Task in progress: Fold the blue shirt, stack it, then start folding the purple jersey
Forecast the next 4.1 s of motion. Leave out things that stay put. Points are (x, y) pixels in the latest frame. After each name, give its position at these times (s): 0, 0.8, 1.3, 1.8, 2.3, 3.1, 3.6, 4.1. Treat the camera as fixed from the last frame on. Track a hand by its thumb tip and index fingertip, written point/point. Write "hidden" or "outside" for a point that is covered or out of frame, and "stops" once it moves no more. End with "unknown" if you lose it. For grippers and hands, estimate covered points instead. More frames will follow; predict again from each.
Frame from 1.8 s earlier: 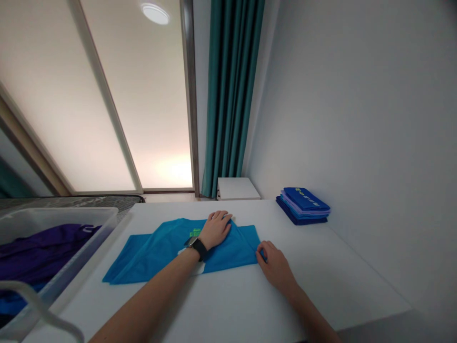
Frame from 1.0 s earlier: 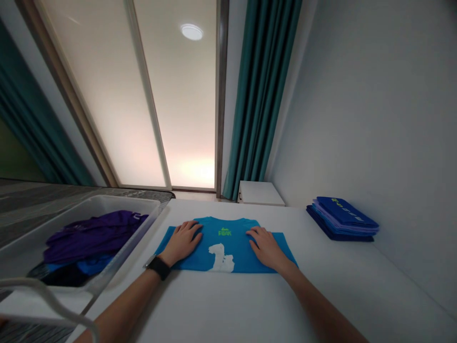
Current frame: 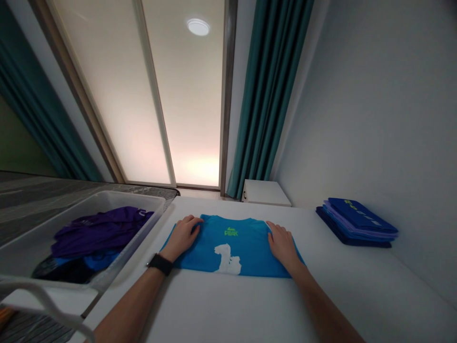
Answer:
left hand: (199, 226)/(204, 223) (198, 226)/(200, 224) (195, 227)/(197, 224) (192, 225)/(187, 232) (200, 228)/(199, 226) (197, 227)/(197, 228) (196, 227)/(197, 225) (194, 225)/(196, 224)
right hand: (271, 234)/(267, 223) (268, 231)/(260, 229) (272, 234)/(268, 230) (276, 238)/(279, 243) (268, 235)/(268, 230) (270, 236)/(265, 232) (273, 236)/(267, 232) (273, 235)/(272, 238)

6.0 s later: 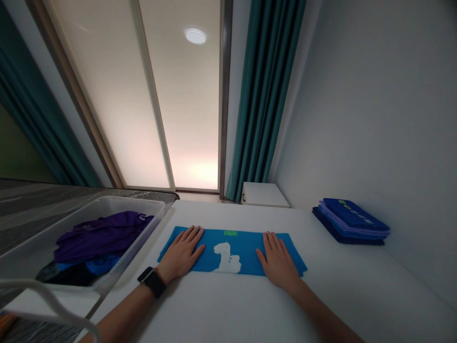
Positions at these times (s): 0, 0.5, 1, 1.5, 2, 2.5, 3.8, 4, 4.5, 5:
blue printed T-shirt: (231, 252) (231, 251) (235, 249) (235, 253) (236, 252) (245, 249) stops
left hand: (203, 246)/(205, 229) (203, 252)/(202, 234) (220, 268)/(235, 249) (229, 279)/(237, 257) (221, 284)/(235, 261) (259, 303)/(258, 265) (219, 261)/(222, 265) (223, 276)/(222, 278) (223, 291)/(222, 292) (234, 290)/(231, 295)
right hand: (257, 250)/(264, 234) (258, 242)/(262, 228) (258, 241)/(261, 226) (257, 233)/(255, 219) (242, 237)/(252, 226) (232, 225)/(238, 214) (235, 232)/(236, 221) (235, 252)/(233, 236) (242, 292)/(240, 292) (248, 292)/(239, 290)

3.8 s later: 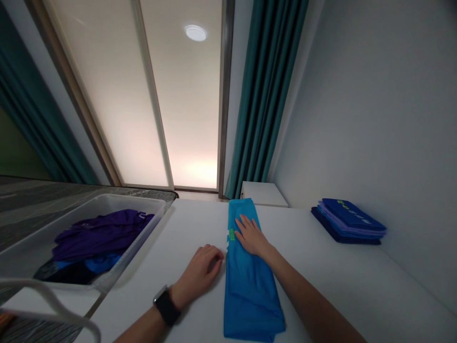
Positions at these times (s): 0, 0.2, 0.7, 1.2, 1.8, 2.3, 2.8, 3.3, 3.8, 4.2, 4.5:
left hand: (220, 260)/(223, 264) (224, 275)/(223, 276) (223, 289)/(223, 290) (235, 288)/(231, 293) (225, 293)/(225, 296) (234, 262)/(241, 246) (231, 261)/(238, 242) (219, 244)/(224, 230) (217, 240)/(225, 228) (234, 227)/(236, 215) (232, 217)/(234, 208)
right hand: (235, 231)/(236, 220) (235, 250)/(233, 235) (242, 290)/(240, 290) (248, 290)/(239, 288) (251, 301)/(238, 297) (248, 296)/(234, 289) (246, 318)/(225, 291) (241, 277)/(228, 263) (220, 288)/(216, 258) stops

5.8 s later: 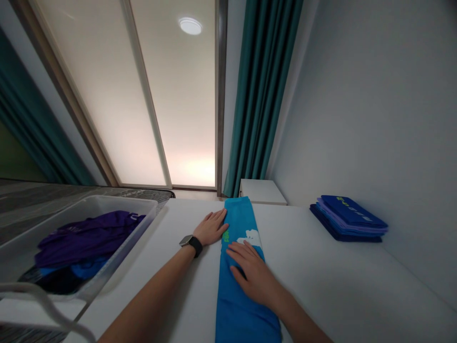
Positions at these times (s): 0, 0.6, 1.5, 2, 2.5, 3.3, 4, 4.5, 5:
left hand: (228, 225)/(228, 210) (227, 267)/(232, 239) outside/(230, 331) unknown
right hand: (233, 268)/(224, 252) (235, 265)/(234, 243) (239, 265)/(231, 254) (239, 265)/(231, 254) (244, 254)/(238, 265) (254, 242)/(251, 236) (247, 263)/(243, 257) (247, 239)/(242, 233) (249, 239)/(247, 229)

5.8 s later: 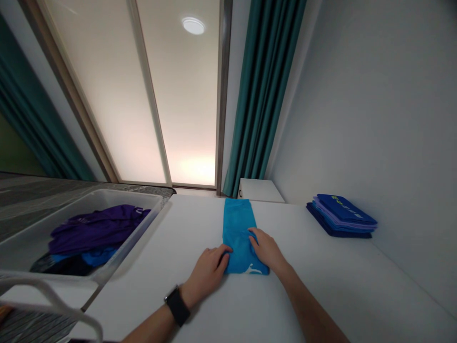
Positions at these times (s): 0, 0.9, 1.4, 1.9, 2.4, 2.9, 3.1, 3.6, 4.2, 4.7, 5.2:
left hand: (229, 254)/(234, 255) (226, 254)/(231, 254) (228, 253)/(231, 252) (228, 251)/(230, 248) (227, 253)/(231, 257) (226, 259)/(230, 260) (230, 254)/(235, 240) (247, 254)/(244, 234) (248, 256)/(246, 236) (247, 256)/(244, 235) (242, 254)/(238, 235)
right hand: (251, 236)/(246, 230) (252, 235)/(247, 230) (252, 233)/(247, 228) (252, 227)/(248, 223) (252, 231)/(248, 227) (250, 233)/(247, 230) (250, 233)/(246, 229) (250, 233)/(246, 229) (254, 232)/(253, 232) (253, 245)/(241, 233) (248, 255)/(244, 238)

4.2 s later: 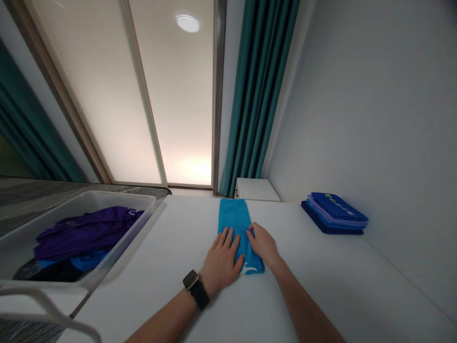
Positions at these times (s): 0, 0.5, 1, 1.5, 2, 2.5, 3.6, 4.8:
blue printed T-shirt: (236, 232) (236, 232) (236, 232) (236, 232) (236, 236) (236, 236) (232, 253) (231, 254)
left hand: (242, 256)/(241, 236) (242, 255)/(239, 235) (236, 254)/(233, 235) (232, 269)/(241, 248) (230, 280)/(238, 270) (239, 279)/(237, 272) (225, 282)/(231, 276) (218, 240)/(216, 248)
right hand: (249, 232)/(248, 232) (248, 244)/(236, 233) (243, 255)/(240, 238) (246, 265)/(239, 244) (254, 276)/(248, 275) (255, 274)/(249, 270) (250, 290)/(247, 291) (241, 242)/(242, 246)

